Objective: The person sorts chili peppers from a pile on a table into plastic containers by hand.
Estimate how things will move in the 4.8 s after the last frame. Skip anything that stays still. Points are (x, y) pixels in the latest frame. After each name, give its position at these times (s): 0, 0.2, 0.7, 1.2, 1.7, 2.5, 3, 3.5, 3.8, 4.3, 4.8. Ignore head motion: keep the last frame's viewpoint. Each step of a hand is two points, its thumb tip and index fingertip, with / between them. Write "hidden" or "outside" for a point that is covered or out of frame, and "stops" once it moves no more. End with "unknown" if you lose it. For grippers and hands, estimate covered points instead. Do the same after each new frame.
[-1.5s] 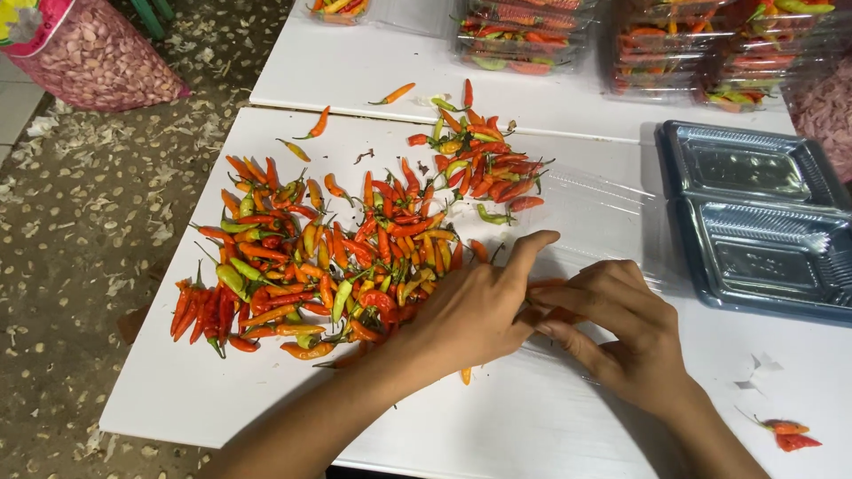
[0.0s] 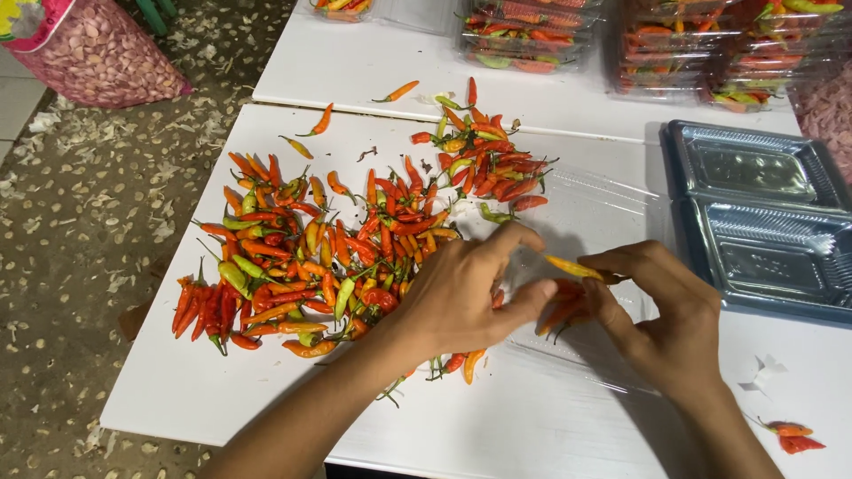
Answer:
yellow chili pepper: (572, 267) (542, 306) (545, 323) (549, 346) stops
pale green chili pepper: hidden hidden (505, 285) (562, 276) (542, 293) (540, 297) (540, 297) (540, 297) hidden hidden hidden
stubby red-orange chili pepper: hidden hidden hidden hidden hidden (411, 194) (393, 143) (429, 146) (543, 259) (587, 270) hidden
left hand: (547, 288)/(541, 251) (493, 253)/(517, 259) (496, 246)/(558, 260) (518, 242)/(526, 190) (416, 209)/(396, 160) (406, 202)/(419, 189) (395, 153)/(398, 136) (430, 161)/(446, 161) (540, 265)/(541, 286) (562, 285)/(576, 273) (521, 259)/(548, 260)
right hand: (588, 281)/(583, 267) (567, 317)/(549, 294) (534, 345)/(506, 317) (572, 302)/(566, 290) (556, 322)/(549, 306) (566, 314)/(556, 288) (564, 313)/(553, 289) (570, 301)/(558, 280) (578, 309)/(576, 260) (583, 294)/(593, 260) (574, 318)/(546, 289)

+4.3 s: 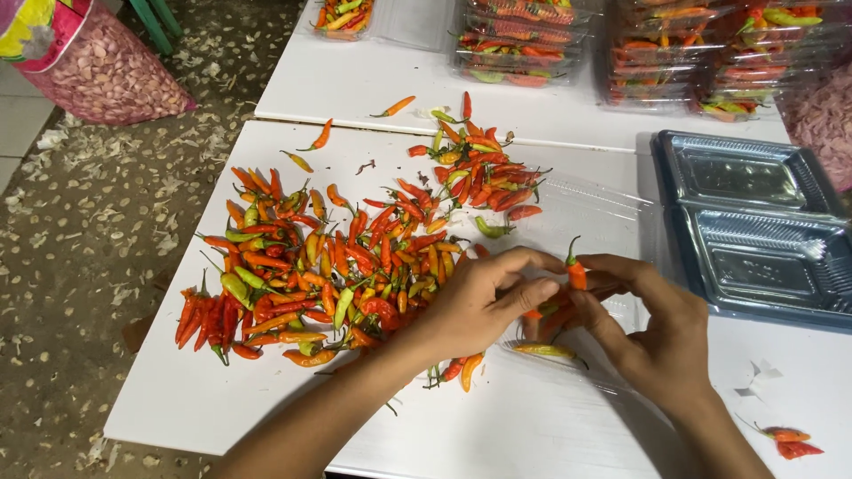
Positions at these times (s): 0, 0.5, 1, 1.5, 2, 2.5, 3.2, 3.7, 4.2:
small light green chili pepper: hidden (521, 265) (549, 299) (543, 308) (528, 316) (510, 324) stops
long orange chili pepper: hidden (508, 280) (535, 308) (513, 290) (519, 316) (573, 278) (559, 286) (560, 265) (578, 274)
left hand: (552, 288)/(566, 277) (514, 264)/(540, 265) (547, 289)/(567, 265) (520, 258)/(538, 259) (537, 272)/(543, 281) (520, 253)/(540, 266) (548, 290)/(551, 275) (535, 270)/(537, 254) (491, 235)/(497, 210)
right hand: (574, 297)/(582, 264) (567, 322)/(539, 293) (561, 311)/(557, 292) (561, 318)/(553, 296) (535, 333)/(523, 311) (610, 278)/(615, 274) (587, 293)/(585, 286) (631, 319)/(604, 320) (605, 274)/(596, 271)

